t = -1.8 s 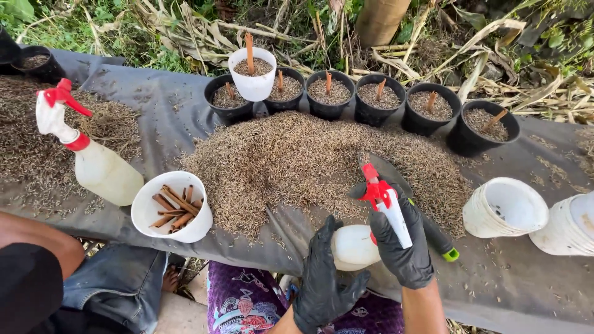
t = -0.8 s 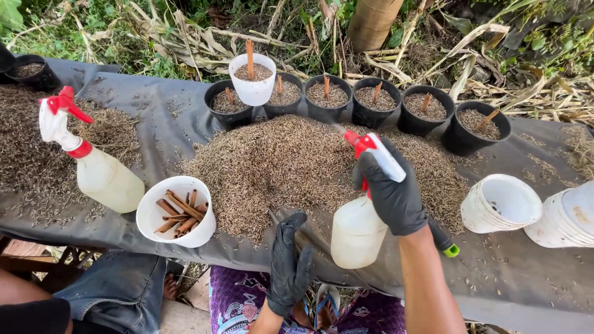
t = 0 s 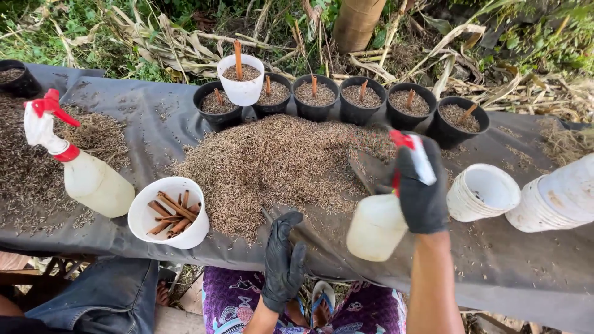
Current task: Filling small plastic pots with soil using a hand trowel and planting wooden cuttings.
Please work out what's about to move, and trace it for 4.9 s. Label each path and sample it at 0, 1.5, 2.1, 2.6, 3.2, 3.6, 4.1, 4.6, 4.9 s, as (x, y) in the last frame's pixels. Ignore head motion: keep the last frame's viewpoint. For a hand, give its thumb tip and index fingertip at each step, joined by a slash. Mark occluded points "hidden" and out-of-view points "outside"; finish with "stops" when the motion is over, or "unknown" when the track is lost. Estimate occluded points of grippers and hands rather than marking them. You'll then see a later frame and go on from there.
translucent spray bottle with red trigger: (386, 210) (446, 236) (434, 236) (360, 224) (335, 217) (447, 229) (423, 239) (387, 237) (462, 250)
left hand: (299, 241)/(300, 219) (296, 240)/(297, 219) (296, 241)/(300, 224) (296, 242)/(299, 224) (323, 261)/(311, 225) (319, 259)/(316, 229) (316, 256)/(314, 231) (370, 270)/(356, 231) (440, 272)/(430, 231)
right hand: (401, 150)/(401, 144) (517, 182)/(478, 176) (524, 193)/(500, 178) (386, 159)/(360, 145) (343, 151)/(333, 143) (526, 175)/(515, 179) (460, 168)/(439, 160) (426, 169)/(405, 152) (550, 192)/(519, 185)

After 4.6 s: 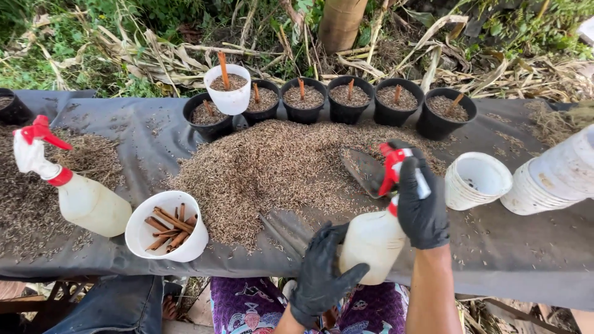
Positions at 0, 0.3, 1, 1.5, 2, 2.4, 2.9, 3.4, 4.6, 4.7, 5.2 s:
translucent spray bottle with red trigger: (381, 230) (455, 237) (375, 219) (343, 199) (469, 218) (394, 200) (379, 193) (463, 214) (376, 195) (391, 198) (472, 226)
left hand: (368, 265)/(351, 227) (434, 261)/(423, 220) (377, 245)/(363, 220) (346, 221)/(330, 205) (457, 238)/(451, 223) (401, 225)/(385, 205) (373, 230)/(355, 202) (385, 241)/(377, 216) (368, 230)/(359, 204) (379, 233)/(374, 206) (431, 261)/(427, 235)
right hand: (410, 160)/(391, 145) (534, 172)/(505, 168) (380, 152)/(362, 137) (340, 126)/(330, 122) (509, 131)/(507, 129) (396, 127)/(383, 116) (398, 121)/(382, 117) (501, 130)/(498, 136) (377, 119)/(364, 106) (402, 122)/(390, 107) (524, 137)/(515, 137)

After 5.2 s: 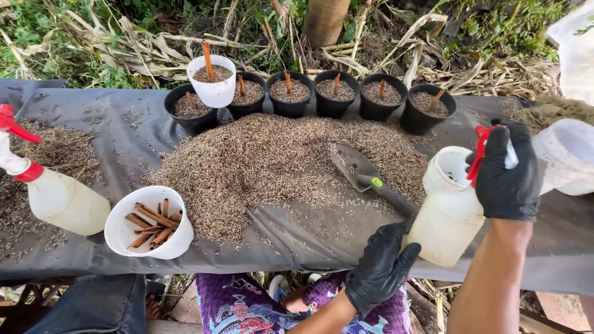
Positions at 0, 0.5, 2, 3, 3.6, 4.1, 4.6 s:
translucent spray bottle with red trigger: (453, 213) (405, 199) (390, 211) (444, 223) (417, 223) (420, 215) (319, 179)
left hand: (415, 247)/(411, 223) (391, 239)/(381, 215) (394, 245)/(372, 223) (389, 252)/(388, 234) (344, 241)/(341, 219) (280, 229)/(282, 216) (286, 228)/(287, 220)
right hand: (500, 128)/(492, 129) (411, 126)/(399, 121) (392, 140)/(378, 126) (486, 142)/(472, 141) (459, 155)/(453, 151) (458, 148)/(452, 138) (307, 108)/(298, 96)

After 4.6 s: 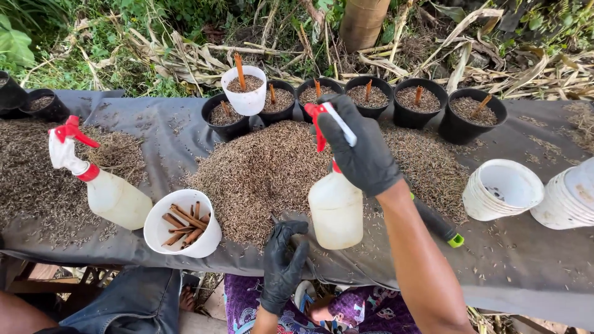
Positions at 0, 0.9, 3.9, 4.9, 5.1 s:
translucent spray bottle with red trigger: (336, 193) (366, 198) hidden hidden hidden
left hand: (304, 239)/(307, 229) (297, 241)/(303, 233) (202, 243)/(188, 237) (190, 240)/(186, 233) (188, 245)/(187, 236)
right hand: (325, 121)/(318, 108) (376, 122)/(371, 107) (407, 316)/(413, 319) unknown

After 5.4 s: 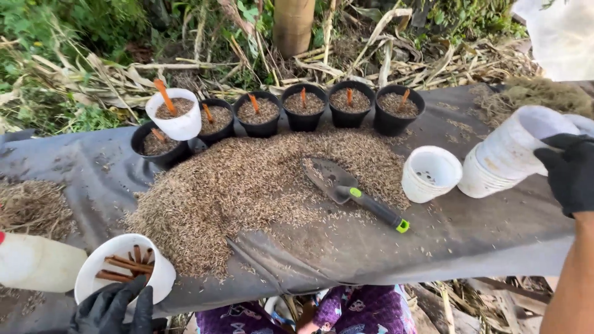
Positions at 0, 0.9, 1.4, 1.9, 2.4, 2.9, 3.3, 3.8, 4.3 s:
white plastic pot with drainage holes: (536, 137) (347, 223) (337, 223) stops
dark hand trowel with green accents: (350, 190) (350, 190) (350, 190) (351, 189) (359, 187) (307, 177) (309, 171) (298, 180) (307, 177)
left hand: (143, 288)/(141, 274) (256, 319)/(250, 289) (293, 291)/(277, 250) (279, 299)/(265, 263) (265, 246)/(251, 222) (282, 218)/(261, 198) (272, 201)/(242, 177) (287, 202)/(260, 174) (288, 205)/(264, 174)
right hand: (536, 147)/(545, 138) (362, 250)/(358, 242) (387, 242)/(388, 220) (386, 202)/(367, 186) (409, 188)/(375, 177) (347, 166)/(324, 165) (325, 171)/(321, 166) (320, 178)/(311, 168) (330, 179)/(320, 165)

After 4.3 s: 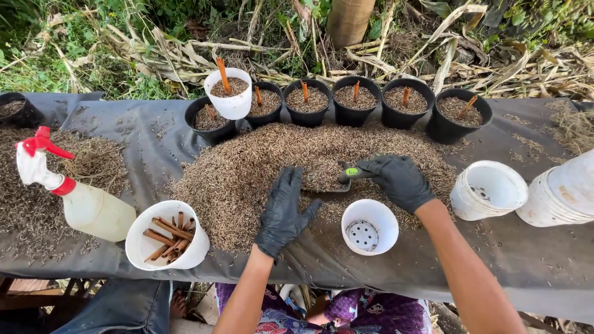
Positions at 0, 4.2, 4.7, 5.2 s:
left hand: (322, 199)/(302, 164) (320, 204)/(310, 167) (323, 209)/(329, 187) (304, 225)/(308, 197)

